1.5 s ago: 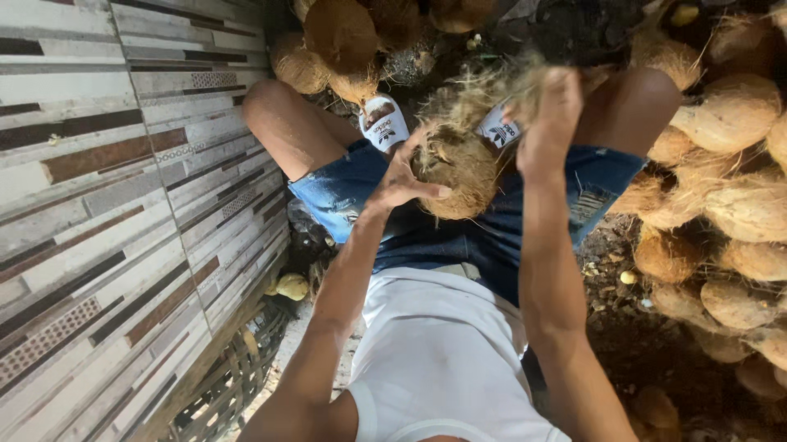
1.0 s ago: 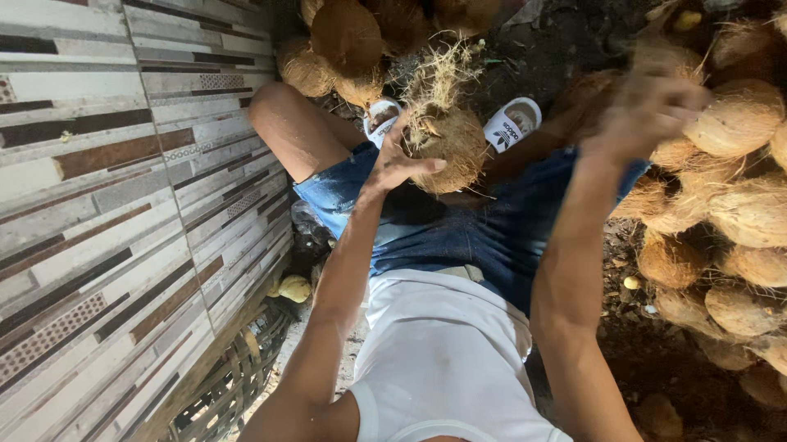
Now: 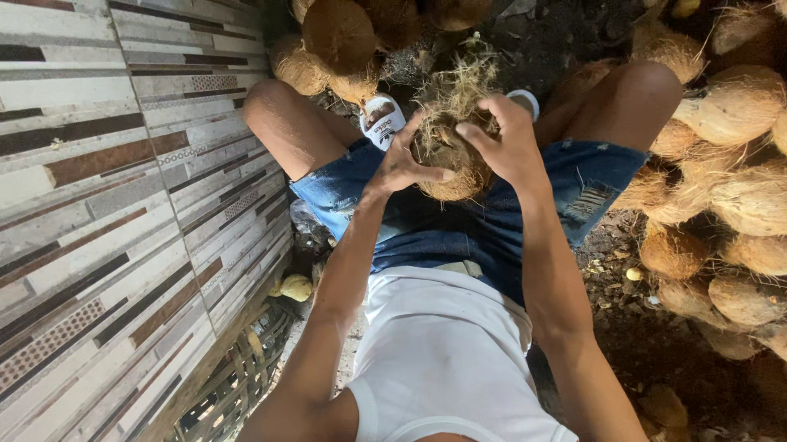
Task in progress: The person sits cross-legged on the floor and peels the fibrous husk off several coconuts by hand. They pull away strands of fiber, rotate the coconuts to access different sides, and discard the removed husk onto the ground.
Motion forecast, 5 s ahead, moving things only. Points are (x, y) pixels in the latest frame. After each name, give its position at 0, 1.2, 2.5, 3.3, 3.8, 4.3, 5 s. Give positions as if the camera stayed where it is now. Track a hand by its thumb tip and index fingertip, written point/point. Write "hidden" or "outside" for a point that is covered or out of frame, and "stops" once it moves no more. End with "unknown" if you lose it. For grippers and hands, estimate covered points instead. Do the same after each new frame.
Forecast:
clump of husk fibers: hidden (498, 108) (518, 99) (497, 110) (574, 84) (563, 87) (548, 91)
left hand: (452, 181)/(432, 112) (447, 182)/(426, 115) (448, 185)/(431, 121) (458, 194)/(443, 120) (448, 190)/(435, 122) (456, 192)/(439, 114) (457, 193)/(445, 121)
right hand: (465, 128)/(478, 112) (484, 114)/(494, 101) (501, 96)/(498, 99) (478, 96)/(482, 123) (580, 65)/(573, 74) (456, 119)/(476, 113) (550, 79)/(542, 87)

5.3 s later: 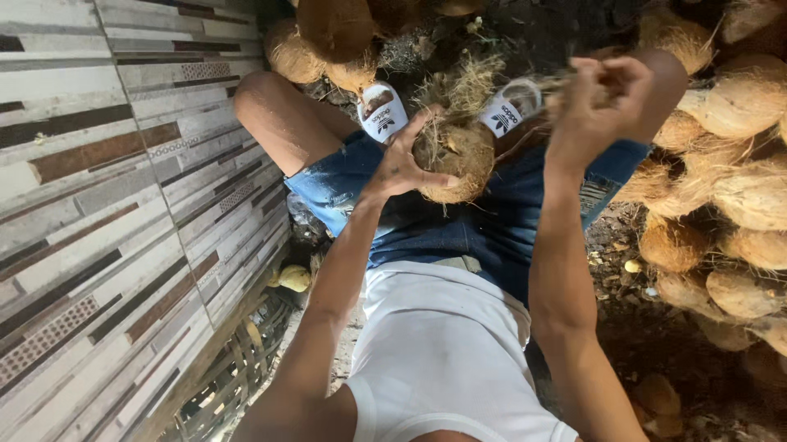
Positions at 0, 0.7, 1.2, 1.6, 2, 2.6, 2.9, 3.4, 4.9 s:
clump of husk fibers: (588, 91) (501, 112) (525, 95) (512, 99) (640, 70) (500, 103) (523, 108) (504, 120) (478, 93)
left hand: (456, 185)/(440, 111) (465, 194)/(455, 114) (461, 198)/(452, 125) (457, 199)/(452, 125) (445, 192)/(435, 119) (458, 203)/(456, 121) (461, 202)/(461, 120) (449, 184)/(442, 108) (457, 188)/(447, 108)
right hand: (596, 72)/(605, 72) (488, 96)/(489, 105) (514, 81)/(516, 73) (515, 87)/(508, 89) (658, 53)/(661, 51) (492, 106)/(493, 126) (538, 91)/(537, 101) (501, 109)/(496, 92) (487, 102)/(487, 103)

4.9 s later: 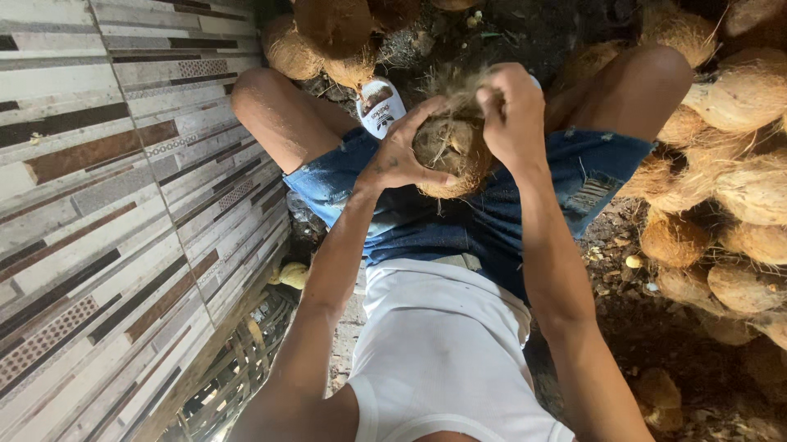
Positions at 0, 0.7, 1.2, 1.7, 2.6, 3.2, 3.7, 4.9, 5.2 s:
round brown coconut: (451, 153) (449, 147) (455, 152) (453, 154) (467, 155) (473, 163) (466, 161) stops
clump of husk fibers: (477, 88) (565, 80) (494, 109) (587, 72) (523, 111) (583, 84) (514, 114) (503, 115) (504, 104)
left hand: (456, 185)/(445, 104) (450, 178)/(439, 102) (462, 185)/(453, 109) (452, 184)/(442, 109) (473, 187)/(477, 112) (473, 195)/(473, 121) (466, 191)/(455, 102) (470, 187)/(461, 103) (472, 190)/(463, 99)
right hand: (486, 97)/(486, 99) (579, 86)/(580, 64) (480, 102)/(483, 107) (619, 67)/(598, 69) (508, 100)/(509, 109) (591, 82)/(596, 77) (486, 118)/(481, 99) (481, 115)/(479, 111) (498, 106)/(492, 102)

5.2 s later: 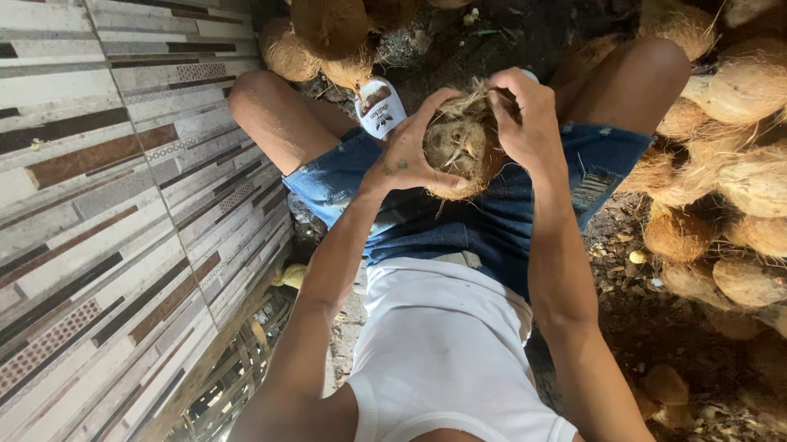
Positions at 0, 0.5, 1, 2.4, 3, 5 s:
round brown coconut: (461, 152) (461, 153) (458, 154) (458, 162) (448, 179) (414, 135)
clump of husk fibers: (498, 101) (488, 105) (509, 88) (539, 66) hidden outside
left hand: (468, 187)/(457, 97) (464, 189)/(449, 102) (459, 189)/(462, 111) (459, 196)/(460, 111) (446, 197)/(466, 117) (368, 133)/(393, 118)
right hand: (492, 102)/(486, 99) (490, 114)/(473, 100) (532, 81)/(524, 84) (559, 56)/(551, 65) (443, 126)/(447, 119) outside

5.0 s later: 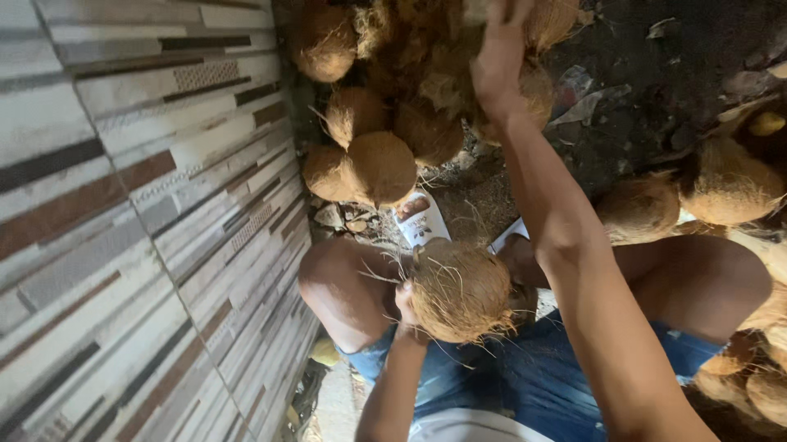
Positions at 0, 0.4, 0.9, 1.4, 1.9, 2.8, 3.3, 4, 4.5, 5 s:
round brown coconut: (459, 291) (456, 287) (466, 257) (463, 277) (436, 241) (361, 77) (299, 103) (287, 101) (285, 112) (297, 119)
clump of husk fibers: (473, 31) (457, 70) stops
left hand: (412, 287)/(437, 265) (411, 283)/(431, 255) (412, 263)/(434, 240) (412, 314)/(432, 274) (402, 297)/(387, 241) (386, 111)/(334, 44) (322, 134)/(265, 74) (295, 120)/(268, 103) (351, 144)/(309, 118) (481, 316)/(474, 309)
right hand: (499, 48)/outside (465, 50)/(465, 17) (507, 226)/(479, 187) (492, 316)/(484, 261) (437, 318)/(443, 264) (352, 106)/(396, 67) (281, 131)/(308, 77) (298, 154)/(301, 113) (423, 210)/(430, 178) (561, 257)/(576, 231)

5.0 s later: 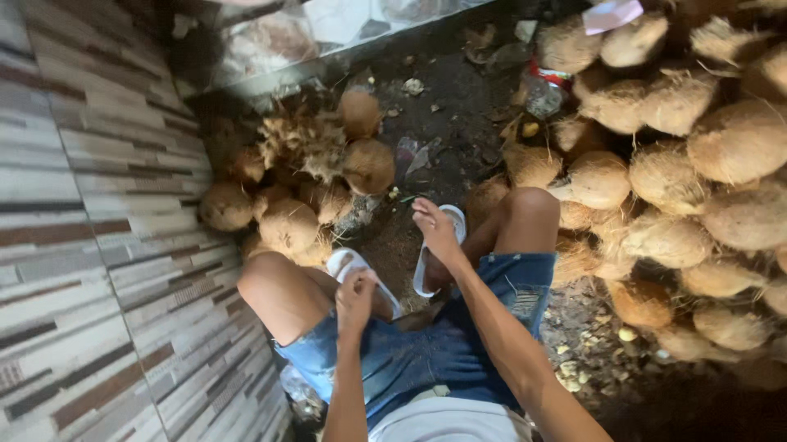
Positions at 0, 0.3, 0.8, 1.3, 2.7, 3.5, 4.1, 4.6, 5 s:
shaggy tufted coconut: (569, 45) (569, 45) (569, 45) (564, 46) (563, 32) (554, 45) (531, 94) (480, 124) (426, 197)
left hand: (375, 278)/(373, 280) (400, 253)/(394, 249) (438, 189)/(432, 190) (532, 59)/(528, 54) (559, 30)/(539, 27) (485, 66)/(466, 64) (482, 95)/(469, 87) (421, 122)/(453, 122) (369, 221)/(393, 206)
right hand: (413, 217)/(414, 198) (453, 171)/(456, 152) (514, 76)/(537, 71) (536, 62)/(575, 55) (555, 33)/(589, 17) (576, 44)/(573, 60) (556, 101)/(552, 98) (496, 148)/(507, 89) (461, 192)/(449, 158)

